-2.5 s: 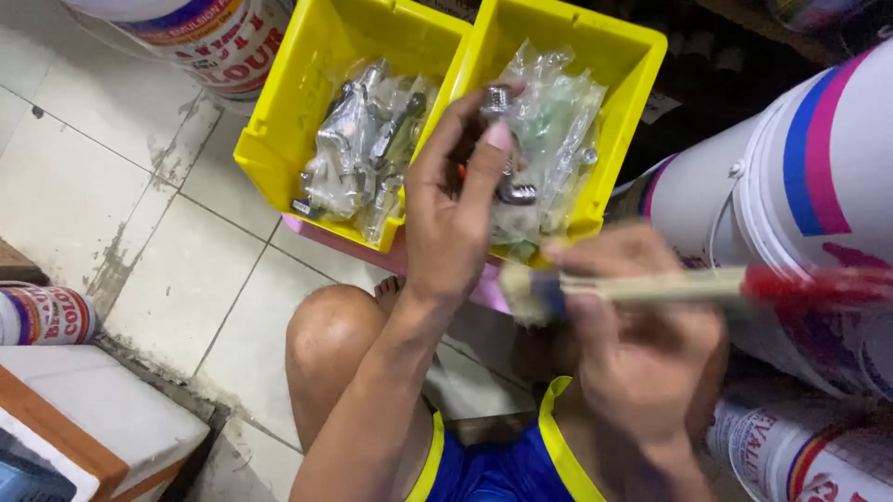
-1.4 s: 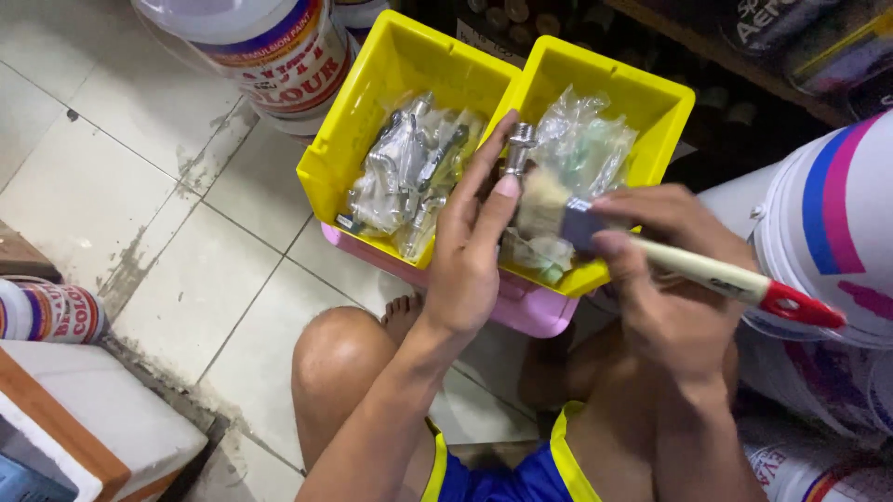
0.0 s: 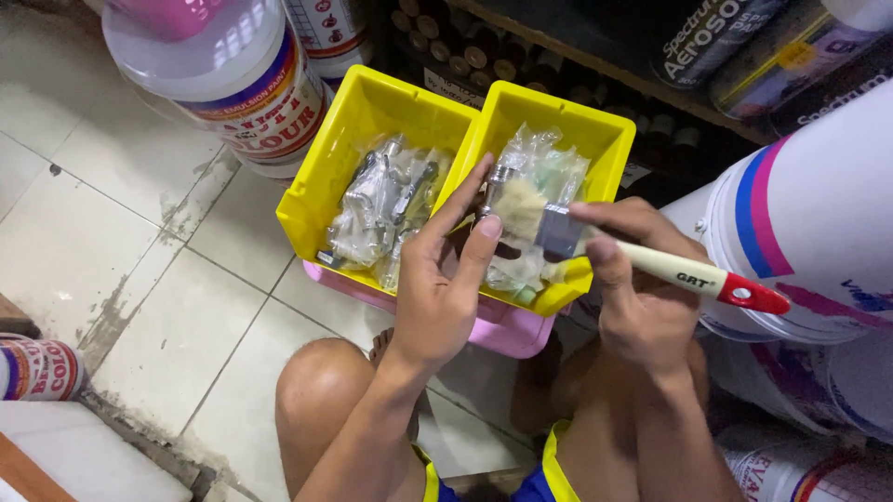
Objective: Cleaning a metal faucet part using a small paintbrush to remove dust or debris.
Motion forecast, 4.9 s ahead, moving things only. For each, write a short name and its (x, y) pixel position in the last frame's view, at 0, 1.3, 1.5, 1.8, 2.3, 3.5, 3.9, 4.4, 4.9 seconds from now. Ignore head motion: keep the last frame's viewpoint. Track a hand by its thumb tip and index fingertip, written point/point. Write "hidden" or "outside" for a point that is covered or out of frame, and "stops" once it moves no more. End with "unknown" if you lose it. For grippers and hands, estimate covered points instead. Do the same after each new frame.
chrome faucet with black handle: (491, 204) (478, 198) (479, 199) (473, 207) (469, 209) (476, 209) (491, 218) (500, 220) (492, 218)
paintbrush with red-tipped cream handle: (635, 255) (626, 255) (629, 253) (620, 254) (615, 270) (622, 262) (648, 252) (661, 244) (646, 253)
left hand: (494, 222)/(488, 158) (471, 212)/(467, 153) (471, 212)/(469, 154) (465, 212)/(472, 162) (477, 222)/(467, 161) (501, 237)/(480, 158) (512, 239)/(493, 166) (517, 242)/(501, 168) (511, 235)/(497, 164)
right hand: (591, 240)/(580, 212) (595, 248)/(578, 214) (605, 249)/(583, 214) (591, 249)/(561, 220) (568, 259)/(549, 235) (577, 247)/(559, 224) (622, 232)/(594, 211) (641, 224)/(618, 199) (619, 231)/(598, 208)

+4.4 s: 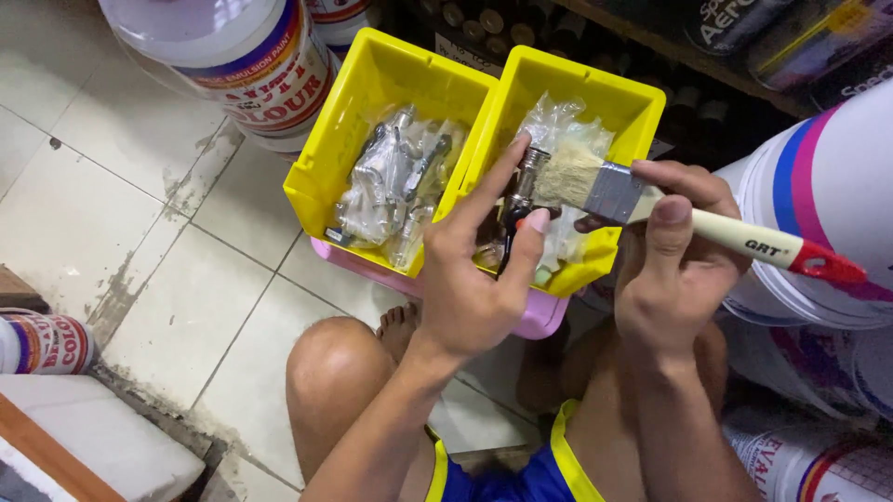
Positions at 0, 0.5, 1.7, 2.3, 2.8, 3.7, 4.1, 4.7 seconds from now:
chrome faucet with black handle: (522, 195) (513, 194) (497, 182) (528, 190) (523, 185) (526, 194) (497, 178) (493, 187)
paintbrush with red-tipped cream handle: (695, 223) (678, 233) (651, 238) (692, 234) (687, 235) (692, 258) (636, 241) (659, 227)
left hand: (540, 219)/(524, 139) (533, 212)/(519, 135) (511, 194)/(495, 127) (539, 210)/(531, 138) (509, 196)/(524, 132) (513, 192)/(530, 144) (478, 175)/(495, 134) (504, 174)/(505, 162)
right hand: (675, 201)/(648, 174) (651, 208)/(626, 184) (611, 216)/(587, 195) (668, 205)/(641, 183) (645, 212)/(617, 185) (655, 237)/(635, 200) (575, 227)/(548, 225) (608, 214)/(575, 211)

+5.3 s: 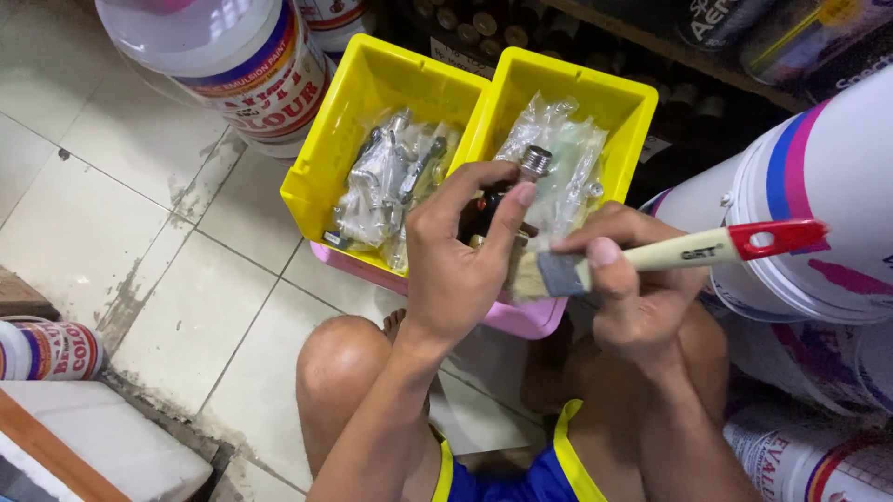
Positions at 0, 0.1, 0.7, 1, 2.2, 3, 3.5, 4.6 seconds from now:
chrome faucet with black handle: (513, 198) (496, 189) (526, 211) (504, 192) (458, 187) (489, 184) (496, 194) (484, 192)
paintbrush with red-tipped cream handle: (663, 254) (683, 253) (714, 226) (681, 225) (616, 248) (619, 220) (660, 218) (638, 219)
left hand: (528, 192)/(520, 174) (505, 177)/(502, 170) (535, 203)/(538, 180) (507, 183)/(521, 185) (425, 179)/(486, 187) (485, 205)/(514, 164) (497, 199)/(540, 189) (479, 196)/(518, 178)
right hand: (596, 242)/(563, 254) (624, 237)/(590, 246) (689, 201)/(660, 177) (636, 205)/(605, 201) (582, 237)/(550, 229) (613, 201)/(589, 186) (611, 194)/(590, 181) (615, 203)/(604, 177)

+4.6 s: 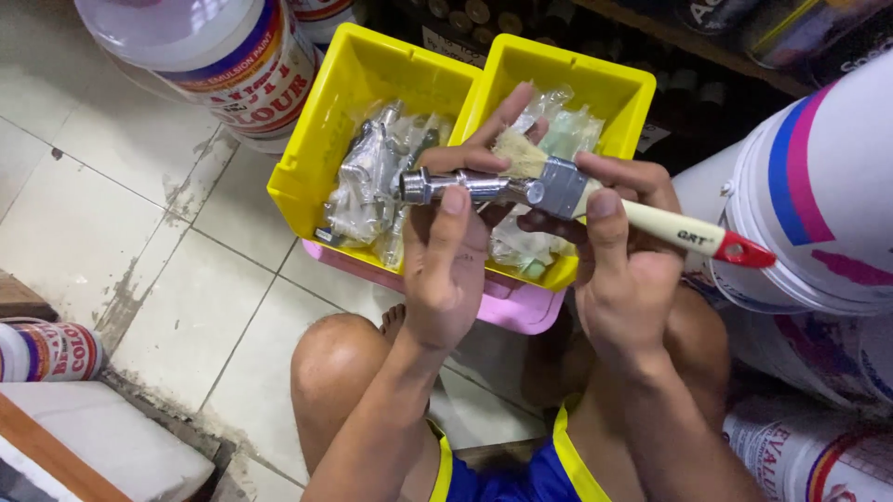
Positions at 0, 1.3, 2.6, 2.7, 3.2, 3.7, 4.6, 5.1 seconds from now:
chrome faucet with black handle: (467, 187) (435, 217) (487, 155) (485, 155) (481, 156) (493, 156) (494, 142) (498, 152)
paintbrush with red-tipped cream handle: (631, 212) (580, 242) (641, 233) (629, 224) (630, 215) (623, 232) (616, 236) (643, 221)
left hand: (462, 192)/(503, 172) (468, 225)/(476, 122) (492, 204)/(482, 132) (485, 203)/(481, 127) (477, 186)/(475, 129) (508, 202)/(481, 132) (500, 199)/(483, 125) (510, 194)/(482, 134)
right hand: (606, 196)/(595, 169) (554, 243)/(527, 221) (614, 230)/(605, 202) (592, 206)/(590, 190) (592, 191)/(587, 182) (592, 209)/(586, 197) (583, 219)/(574, 202) (609, 199)/(597, 183)

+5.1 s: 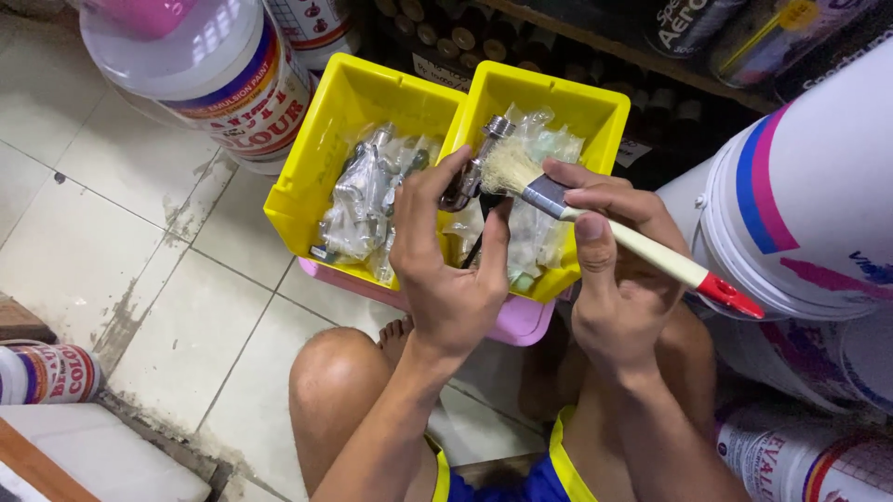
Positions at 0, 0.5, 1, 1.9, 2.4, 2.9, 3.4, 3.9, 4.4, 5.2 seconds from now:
chrome faucet with black handle: (479, 170) (476, 166) (476, 162) (500, 160) (498, 151) (528, 171) (544, 173) (527, 162) (535, 170) (535, 180)
paintbrush with red-tipped cream handle: (614, 233) (613, 238) (600, 252) (648, 230) (724, 231) (672, 261) (670, 201) (683, 214) (694, 198) (693, 195)
left hand: (492, 210)/(463, 154) (491, 203)/(463, 170) (490, 198)/(463, 166) (487, 196)/(478, 157) (495, 198)/(478, 171) (525, 217)/(515, 185) (532, 225)/(521, 190) (516, 211)/(504, 184) (521, 219)/(513, 185) (515, 215)/(511, 186)
right hand: (581, 212)/(571, 198) (577, 220)/(566, 204) (552, 233)/(546, 225) (607, 215)/(591, 209) (731, 210)/(703, 205) (656, 261)/(651, 218) (654, 183)/(645, 157) (675, 201)/(657, 175) (699, 182)/(674, 162) (689, 173)/(664, 164)

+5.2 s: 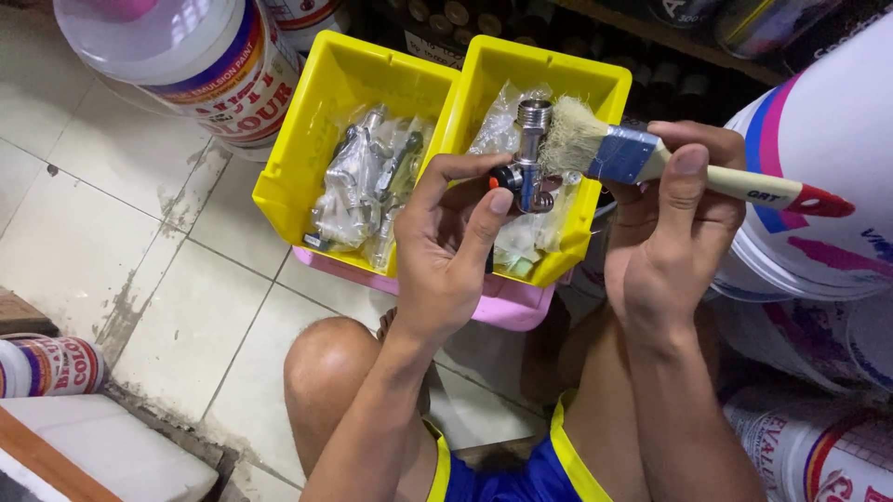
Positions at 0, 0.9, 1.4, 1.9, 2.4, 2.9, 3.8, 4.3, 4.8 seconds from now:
chrome faucet with black handle: (529, 160) (473, 132) (478, 143) (514, 175) (500, 182) (490, 187) (502, 189) (510, 180) (472, 168)
paintbrush with red-tipped cream handle: (695, 173) (631, 225) (664, 197) (680, 222) (669, 221) (660, 217) (672, 236) (699, 204) (649, 202)
left hand: (508, 198)/(505, 168) (463, 173)/(448, 159) (437, 168)/(452, 134) (505, 193)/(511, 159) (500, 186)/(504, 164) (501, 185)/(497, 174) (509, 190)/(508, 172) (523, 205)/(510, 164) (456, 173)/(472, 141)
right hand: (692, 150)/(665, 140) (580, 201)/(563, 192) (624, 166)/(609, 160) (658, 196)/(648, 175) (640, 198)/(624, 175) (632, 195)/(614, 177) (645, 218)/(631, 182) (682, 181)/(654, 159) (621, 181)/(591, 170)

